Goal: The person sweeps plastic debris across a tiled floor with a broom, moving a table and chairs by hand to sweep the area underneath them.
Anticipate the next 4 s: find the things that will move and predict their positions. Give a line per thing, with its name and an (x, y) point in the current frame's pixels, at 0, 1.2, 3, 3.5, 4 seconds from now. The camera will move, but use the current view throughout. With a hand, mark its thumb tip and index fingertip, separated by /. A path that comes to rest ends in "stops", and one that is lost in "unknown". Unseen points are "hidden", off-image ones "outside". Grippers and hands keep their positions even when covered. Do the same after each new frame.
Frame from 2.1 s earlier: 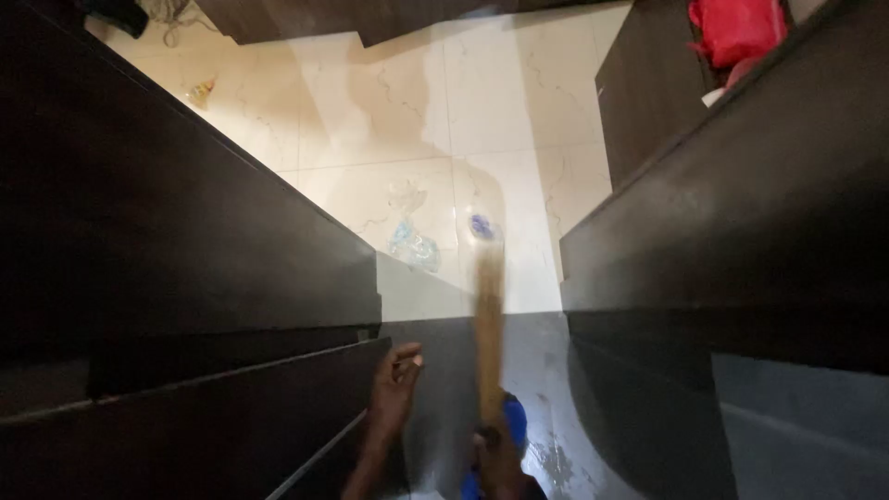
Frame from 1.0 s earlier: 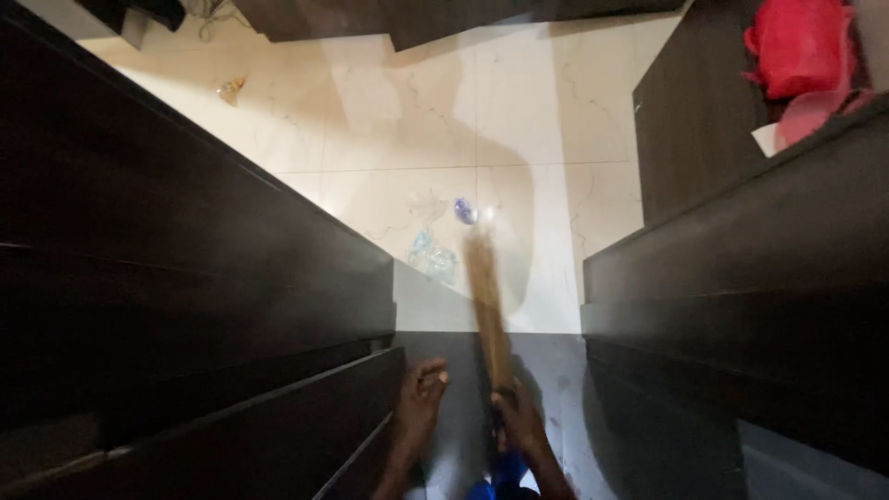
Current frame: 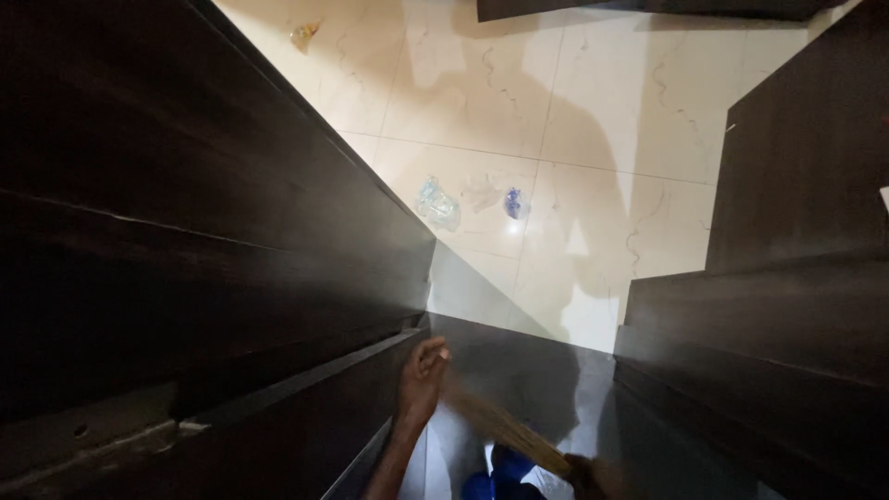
straw hand broom: hidden (526, 281) (551, 338) (501, 337) (593, 393)
dark blue plastic wrapper: (514, 203) (514, 203) (514, 203) (534, 225) (519, 210)
small white stick: hidden (447, 360) (447, 367) (482, 339) (487, 333)
left hand: (447, 355)/(445, 343) (462, 357)/(458, 344) (456, 366)/(455, 356) (497, 342)/(496, 330) (500, 330)/(497, 322)

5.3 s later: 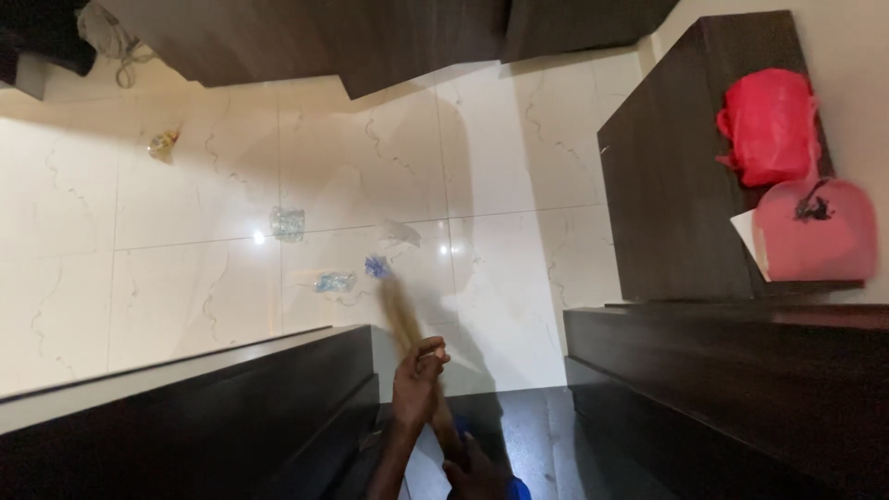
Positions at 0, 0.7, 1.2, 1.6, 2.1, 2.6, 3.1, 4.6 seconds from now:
straw hand broom: (414, 354) (425, 345) (487, 346) (518, 352) (539, 328) (493, 306) (491, 298) (428, 311)
dark blue plastic wrapper: (376, 265) (376, 264) (358, 264) stops
transparent plastic scrap: (400, 233) (409, 231) (370, 237) (360, 233) (349, 213) (327, 198) (298, 187) (298, 181)
small white stick: (432, 354) (437, 353) (440, 352) (438, 357) (454, 351) (452, 350) (446, 343) (429, 332)
left hand: (441, 350)/(439, 340) (456, 362)/(455, 354) (451, 355)/(449, 343) (450, 353)/(447, 342) (464, 352)/(463, 341) (464, 347)/(461, 339) (455, 347)/(453, 337) (439, 333)/(440, 322)
right hand: (449, 464)/(466, 432) (458, 428)/(472, 405) (472, 398)/(471, 399) (480, 425)/(496, 412) (522, 402)/(516, 400) (509, 391)/(525, 360) (511, 379)/(523, 353) (452, 398)/(463, 373)

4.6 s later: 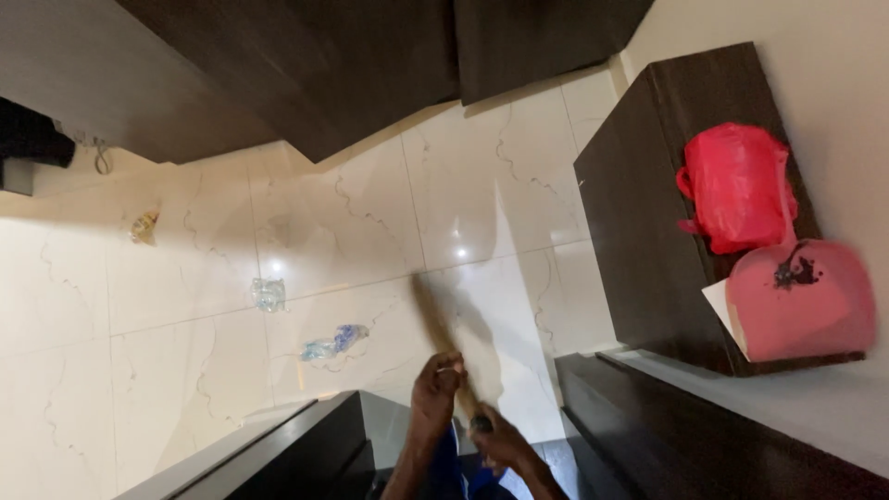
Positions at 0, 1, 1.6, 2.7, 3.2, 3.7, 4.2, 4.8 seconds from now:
straw hand broom: (443, 342) (427, 319) (453, 294) (574, 243) (463, 261) (603, 171) (568, 191) (592, 193)
small white stick: (446, 369) (418, 356) (446, 328) (461, 278) (479, 221) (496, 165) (500, 180) hidden
left hand: (456, 370)/(457, 358) (426, 354)/(427, 343) (451, 327)/(453, 317) (465, 275)/(466, 267) (461, 213)/(453, 207) (504, 162)/(496, 158) (508, 175)/(499, 174) (522, 224)/(511, 227)
right hand: (473, 432)/(483, 403) (476, 401)/(491, 362) (496, 355)/(501, 326) (576, 309)/(591, 291) (507, 310)/(511, 277) (591, 221)/(599, 215) (591, 245)/(600, 229) (611, 249)/(616, 239)

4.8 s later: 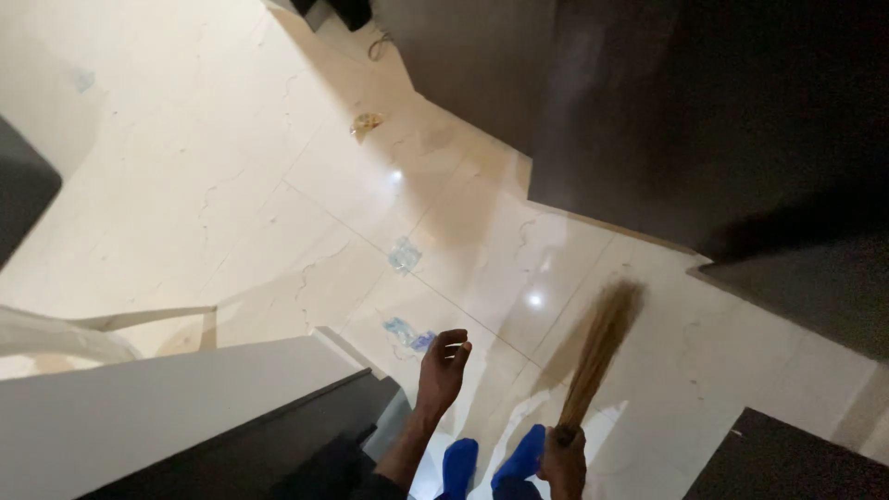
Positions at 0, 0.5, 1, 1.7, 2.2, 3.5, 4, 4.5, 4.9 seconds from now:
straw hand broom: (593, 364) (491, 355) (440, 470) (401, 277) (380, 342) (493, 361) (392, 313) (405, 285) (414, 264)
dark blue plastic wrapper: (422, 340) (422, 340) (422, 340) (368, 247) (369, 160) stops
light blue plastic wrapper: (400, 331) (400, 331) (400, 331) (371, 246) (321, 223) stops
crumpled clear greenish wrapper: (404, 256) (404, 256) (404, 256) (371, 235) (375, 148) (364, 155) stops
left hand: (466, 344)/(463, 333) (375, 332)/(374, 322) (276, 286)/(277, 274) (267, 263)/(268, 254) (214, 245)/(212, 237) (279, 271)/(285, 266) (344, 272)/(350, 266) (328, 265)/(334, 261) (328, 269)/(336, 264)
right hand: (547, 426)/(568, 421) (511, 448)/(523, 434) outside/(487, 493) (449, 303)/(449, 288) (425, 365)/(424, 344) (472, 435)/(496, 417) (361, 370)/(377, 369) unknown

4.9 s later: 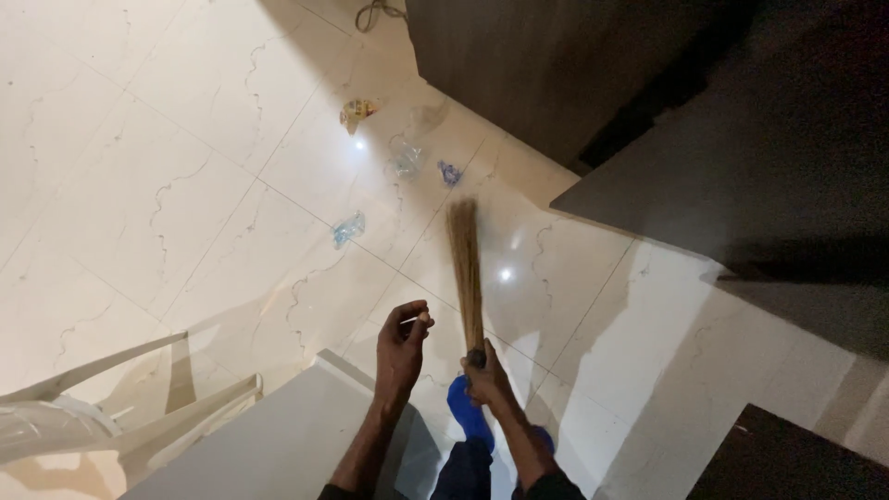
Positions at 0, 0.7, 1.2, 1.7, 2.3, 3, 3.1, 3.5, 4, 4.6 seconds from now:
straw hand broom: (469, 285) (637, 367) (499, 295) (459, 289) (438, 328) (415, 368) (407, 372) (360, 234) (452, 267) (404, 267)
dark blue plastic wrapper: (449, 172) (449, 172) (414, 159) (361, 156) (367, 147) stops
light blue plastic wrapper: (347, 229) (347, 229) (347, 229) (347, 229) (347, 229) (347, 229) (347, 229) (322, 195) (267, 139) (267, 139)
small white stick: (413, 319) (411, 306) (406, 309) (337, 304) (314, 301) hidden hidden hidden hidden hidden
left hand: (424, 314)/(423, 305) (422, 299)/(421, 294) (415, 302)/(416, 296) (344, 296)/(347, 290) (317, 292)/(322, 288) (233, 327)/(236, 323) (227, 328)/(231, 323) (230, 348)/(234, 344) (246, 312)/(250, 309) (250, 312)/(256, 309)
right hand: (462, 364)/(485, 344) (588, 394)/(591, 403) (486, 379)/(509, 361) (429, 351)/(444, 346) unknown

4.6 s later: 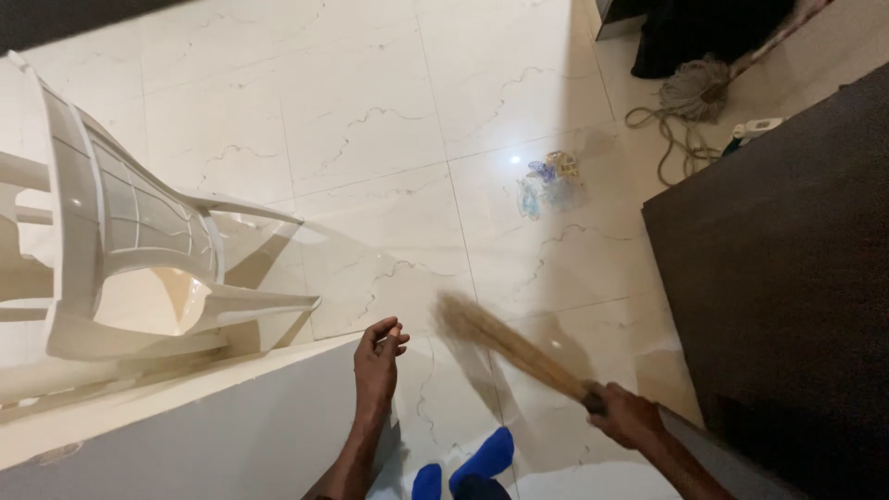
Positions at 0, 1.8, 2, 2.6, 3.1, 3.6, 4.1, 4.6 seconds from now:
straw hand broom: (522, 354) hidden (529, 392) (498, 274) (508, 262) (520, 225) (532, 189) (564, 299)
dark blue plastic wrapper: (540, 171) (540, 171) (540, 171) (521, 103) (519, 82) stops
light blue plastic wrapper: (529, 200) (529, 200) (529, 200) (450, 71) stops
crumpled clear greenish wrapper: (558, 192) (558, 192) (558, 192) (504, 109) (503, 112) (494, 97) (486, 84) (486, 84)
yellow snack wrapper: (561, 164) (561, 164) (561, 164) (522, 82) (522, 84) (522, 84) (530, 63) (524, 34)
small white stick: hidden (410, 239) (426, 239) (420, 238) (427, 236) (436, 222) (434, 231) (445, 201)
left hand: (395, 327)/(395, 319) (419, 234)/(422, 231) (433, 234)/(438, 232) (429, 232)/(432, 230) (436, 230)/(439, 229) (445, 219)/(447, 219) (443, 226)/(446, 226) (453, 196)/(455, 196)

